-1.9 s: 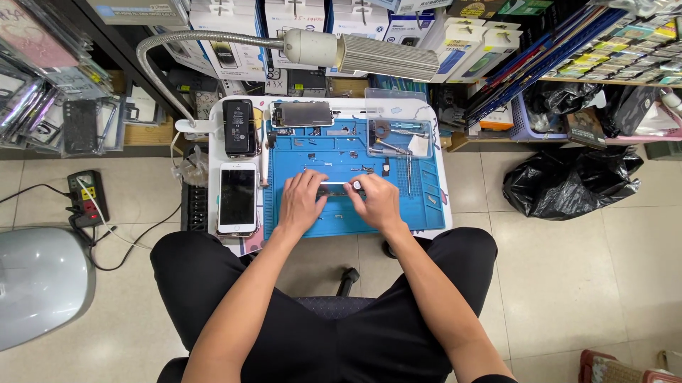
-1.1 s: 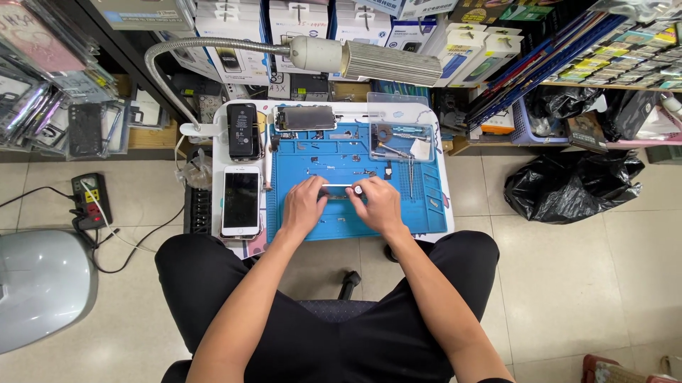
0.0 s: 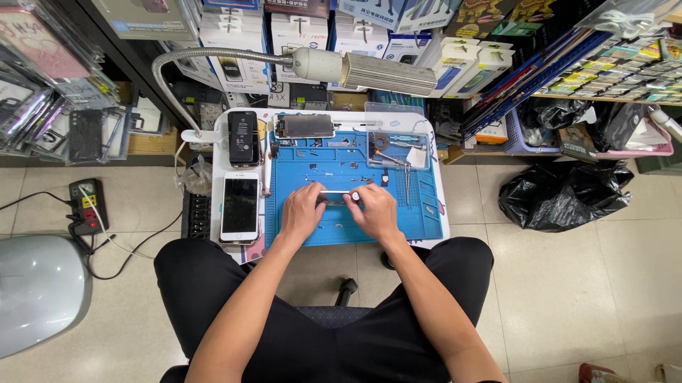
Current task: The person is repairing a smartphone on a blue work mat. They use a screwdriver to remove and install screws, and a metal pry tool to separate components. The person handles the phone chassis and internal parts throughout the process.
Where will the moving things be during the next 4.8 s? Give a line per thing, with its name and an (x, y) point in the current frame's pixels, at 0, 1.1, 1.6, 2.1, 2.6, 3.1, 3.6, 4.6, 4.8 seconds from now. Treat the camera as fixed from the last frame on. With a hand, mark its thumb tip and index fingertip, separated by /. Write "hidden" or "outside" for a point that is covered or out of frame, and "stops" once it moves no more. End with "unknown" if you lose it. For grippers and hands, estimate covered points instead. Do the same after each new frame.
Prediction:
precision screwdriver with silver cap: (355, 197) (353, 194) (353, 193) (353, 192) (351, 193) (337, 190) (344, 190) stops
right hand: (348, 196)/(352, 197) (347, 194)/(349, 194) (347, 193)/(349, 193) (346, 193)/(348, 193) (345, 191)/(348, 191) (333, 186)/(339, 188) (342, 188)/(349, 192) (342, 189)/(341, 187) (342, 188)/(341, 186)

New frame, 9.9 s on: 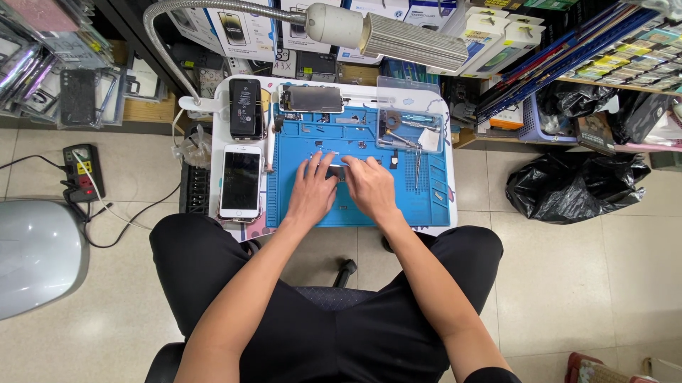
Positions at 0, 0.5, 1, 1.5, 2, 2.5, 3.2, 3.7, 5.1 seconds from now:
precision screwdriver with silver cap: hidden hidden (348, 167) (349, 167) (352, 165) (359, 164) (361, 168) (394, 151) (410, 135)
right hand: (346, 165)/(344, 159) (347, 166)/(343, 160) (351, 168)/(347, 163) (351, 166)/(350, 163) (354, 165)/(348, 160) (360, 164)/(354, 158) (362, 167)/(355, 163) (396, 148)/(386, 144) (419, 163)/(424, 163)

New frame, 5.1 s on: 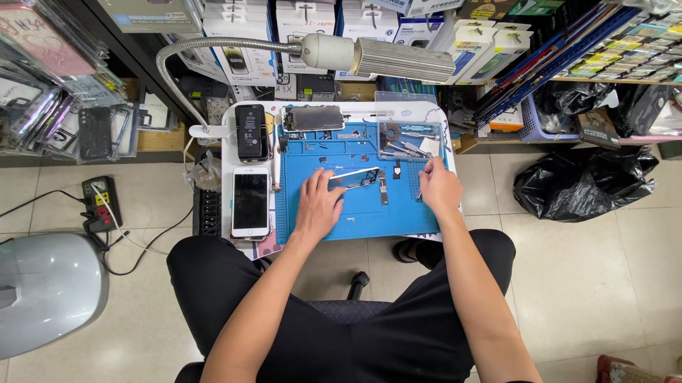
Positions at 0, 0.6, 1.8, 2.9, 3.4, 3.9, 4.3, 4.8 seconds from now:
metal tweezers: (423, 183) (380, 193) (372, 194) (373, 192) (388, 132) (375, 138) stops
right hand: (422, 174)/(427, 174) (370, 199)/(367, 192) (359, 195)/(355, 195) (364, 194)/(361, 195) (377, 135)/(375, 137) (365, 143)/(363, 143) stops

